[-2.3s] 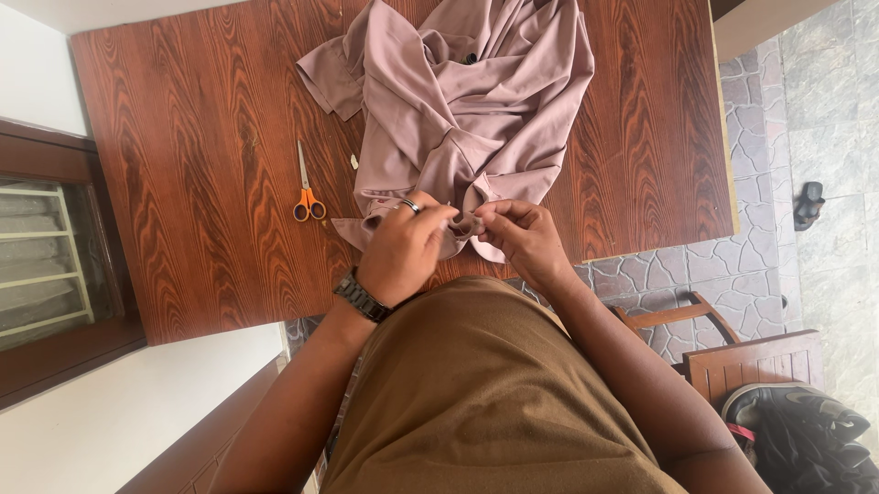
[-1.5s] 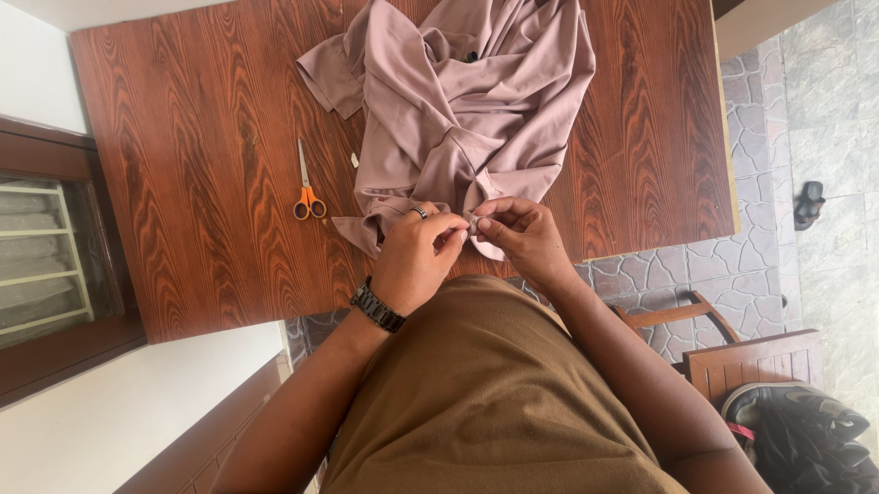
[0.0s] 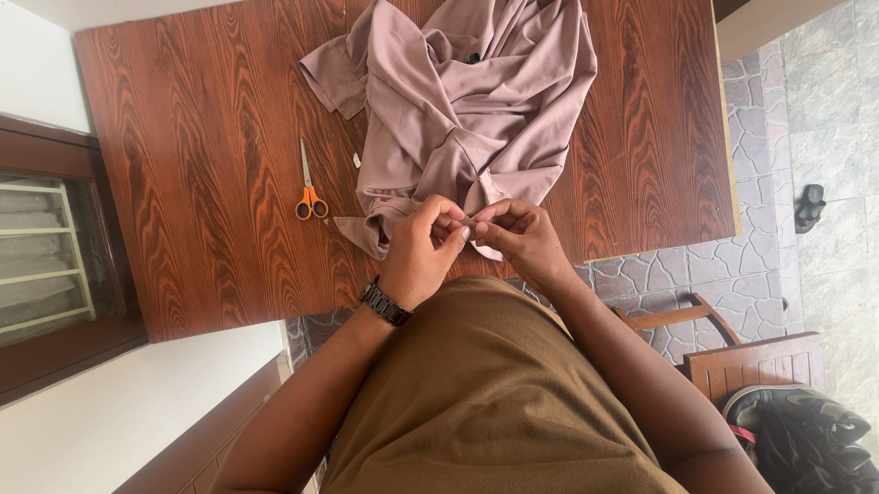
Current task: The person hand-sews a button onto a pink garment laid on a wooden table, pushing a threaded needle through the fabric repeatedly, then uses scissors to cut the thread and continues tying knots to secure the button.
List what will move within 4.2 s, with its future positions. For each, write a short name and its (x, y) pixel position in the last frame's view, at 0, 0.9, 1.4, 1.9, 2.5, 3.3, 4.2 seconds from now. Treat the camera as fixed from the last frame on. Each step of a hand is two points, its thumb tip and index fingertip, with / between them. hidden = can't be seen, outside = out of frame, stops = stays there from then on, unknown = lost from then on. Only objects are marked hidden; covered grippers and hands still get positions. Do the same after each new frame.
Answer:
sewing needle with thread: (467, 222) (474, 221) (470, 216) (457, 211) (418, 185) (279, 114) (457, 218)
left hand: (466, 228)/(458, 217) (473, 228)/(471, 209) (465, 223)/(471, 212) (436, 218)/(449, 210) (413, 184)/(417, 179) (296, 125)/(294, 124) (454, 224)/(454, 222)

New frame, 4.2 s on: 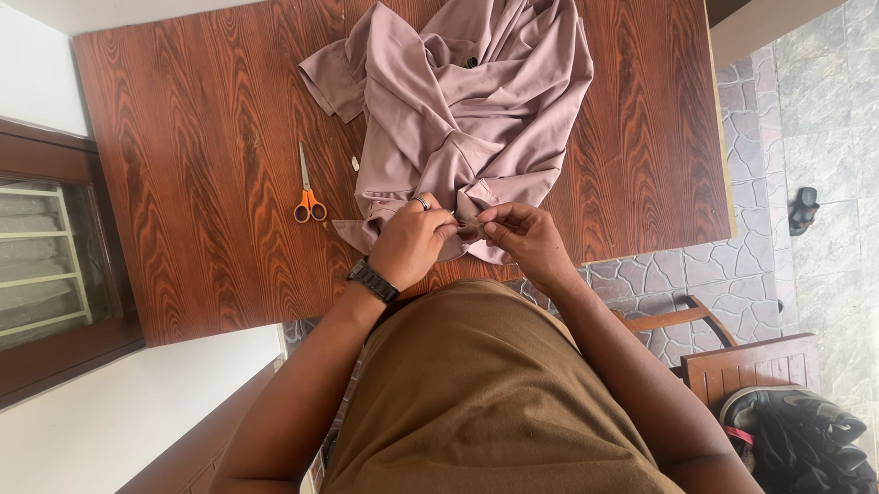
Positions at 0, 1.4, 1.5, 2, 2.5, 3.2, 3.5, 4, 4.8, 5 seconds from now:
orange-handled scissors: (306, 192) (306, 192) (306, 192) (306, 192) (306, 192) (306, 192) (306, 192) (305, 192) (343, 168) (378, 184)
sewing needle with thread: (456, 221) (437, 192) (450, 210) (489, 273) (465, 244) (430, 169) (416, 136) hidden hidden hidden
left hand: (453, 227)/(452, 225) (430, 186)/(436, 192) (444, 203)/(448, 210) (486, 276)/(486, 273) (460, 243)/(463, 245) (444, 161)/(436, 167) (425, 141)/(420, 115) (326, 210)/(295, 196) (365, 187)/(350, 171) (386, 205)/(385, 187)
right hand: (488, 225)/(482, 220) (492, 220)/(482, 216) (504, 211)/(491, 214) (508, 203)/(501, 204) (489, 256)/(483, 251) (480, 275)/(480, 268) (475, 264)/(475, 261) (471, 231)/(473, 232) (481, 210)/(482, 212) (485, 205)/(487, 206)

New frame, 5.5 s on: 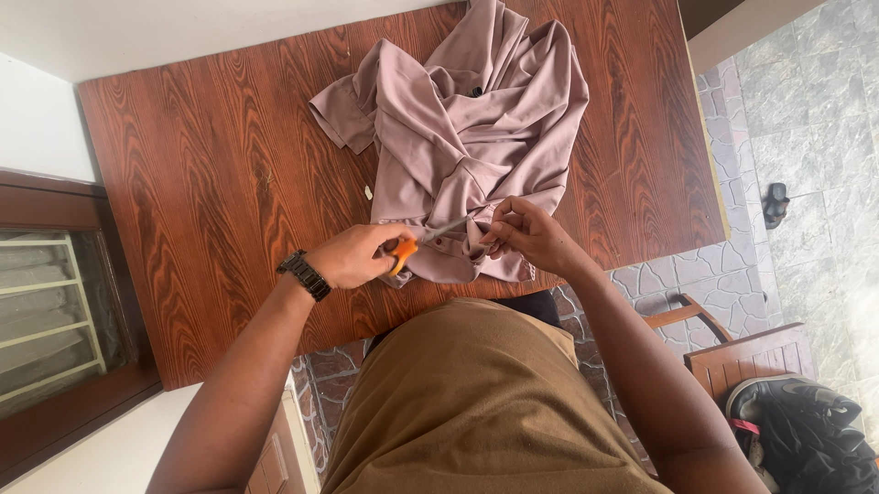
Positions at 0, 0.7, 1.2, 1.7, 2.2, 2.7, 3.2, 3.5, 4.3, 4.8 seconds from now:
orange-handled scissors: (419, 240) (432, 255) (440, 257) (439, 258) (418, 208) (441, 231) (436, 232) (441, 224) (454, 225) (453, 226)
left hand: (396, 260)/(411, 236) (412, 277)/(412, 265) (420, 276)/(420, 264) (415, 275)/(418, 267) (438, 239)/(424, 224) (453, 255)/(442, 239) (448, 255)/(438, 241) (459, 250)/(444, 235) (457, 245)/(449, 225) (460, 257)/(461, 250)
right hand: (494, 224)/(496, 223) (487, 229)/(488, 230) (482, 235)/(482, 235) (478, 234)/(478, 234) (495, 218)/(493, 219) (485, 225)/(481, 228) (488, 223)/(495, 206) (469, 259)/(464, 240) (471, 241)/(472, 242) (483, 214)/(476, 225)

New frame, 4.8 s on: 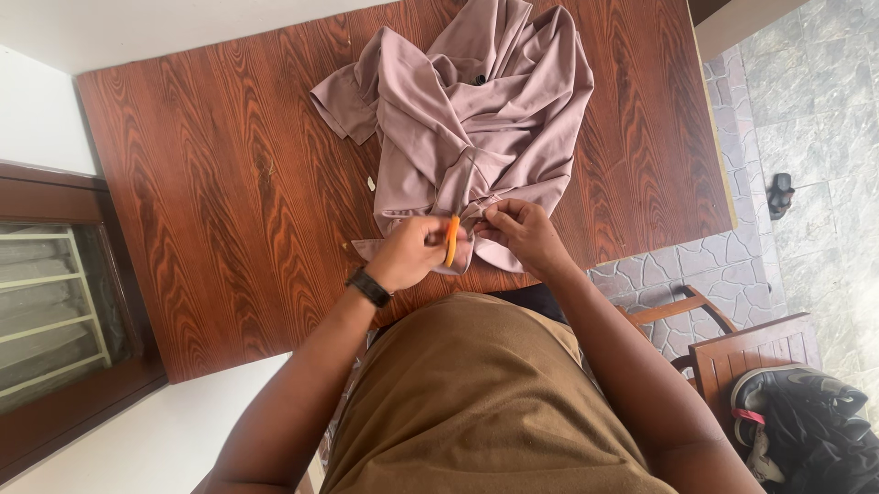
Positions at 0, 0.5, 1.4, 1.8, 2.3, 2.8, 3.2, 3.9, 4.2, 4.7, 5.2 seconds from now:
orange-handled scissors: (457, 215) (462, 253) (469, 239) (468, 237) (468, 239) (466, 237) (386, 203) (333, 228) stops
left hand: (464, 248)/(466, 241) (466, 275)/(466, 280) (478, 268)/(473, 261) (475, 267)/(476, 255) (475, 269)/(473, 259) (477, 266)/(471, 257) (406, 217)/(369, 190) (341, 246)/(335, 233) (447, 239)/(434, 221) (463, 245)/(461, 236) (439, 242)/(435, 243)
right hand: (487, 204)/(480, 215) (492, 192)/(483, 200) (484, 201)/(476, 208) (480, 203)/(472, 210) (477, 206)/(471, 214) (474, 209)/(469, 214) (482, 205)/(475, 210) (486, 219)/(478, 224) (487, 219)/(480, 226) (518, 207)/(514, 213) (552, 196)/(561, 195)

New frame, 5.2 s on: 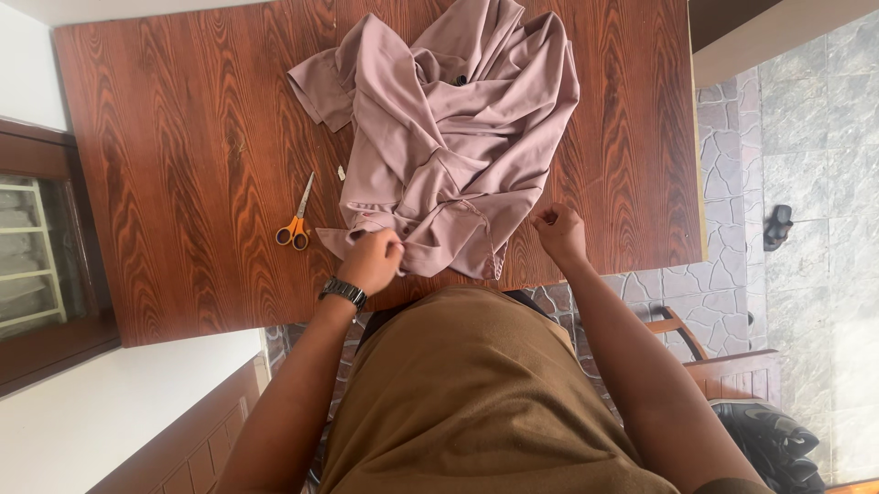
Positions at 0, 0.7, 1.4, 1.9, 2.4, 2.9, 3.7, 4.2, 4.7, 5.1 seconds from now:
sewing needle with thread: hidden (429, 193) (446, 192) (425, 180) (434, 178) (425, 151) (443, 207) (456, 200) (454, 202) (469, 212)
left hand: (405, 239)/(401, 240) (435, 186)/(432, 188) (439, 202)/(436, 202) (418, 185)/(413, 184) (429, 185)/(425, 185) (419, 152)/(413, 150) (413, 148)/(419, 127) (453, 216)/(448, 197) (450, 208)/(447, 199) (459, 224)/(461, 218)
right hand: (524, 207)/(534, 207) (514, 214)/(514, 212) (462, 198)/(450, 188) (445, 220)/(443, 214) (439, 202)/(439, 197) (444, 217)/(443, 221) (453, 209)/(450, 215) (472, 190)/(466, 199) (469, 199)/(458, 208) (474, 219)/(470, 226)

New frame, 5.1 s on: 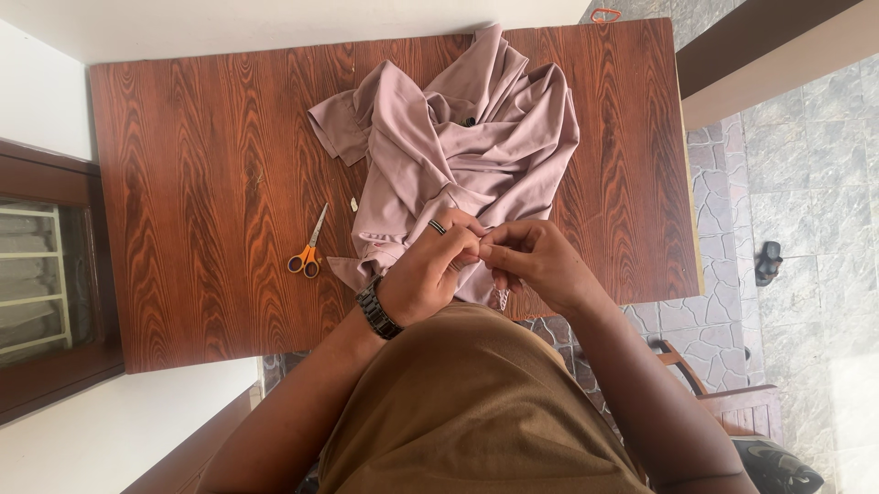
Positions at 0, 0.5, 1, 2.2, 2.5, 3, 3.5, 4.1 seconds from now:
right hand: (485, 251)/(480, 258) (485, 254)/(484, 248) (484, 255)/(484, 244) (478, 247)/(475, 232) (480, 241)/(480, 233) (480, 247)/(482, 242) (484, 241)/(454, 249) (491, 247)/(474, 248)

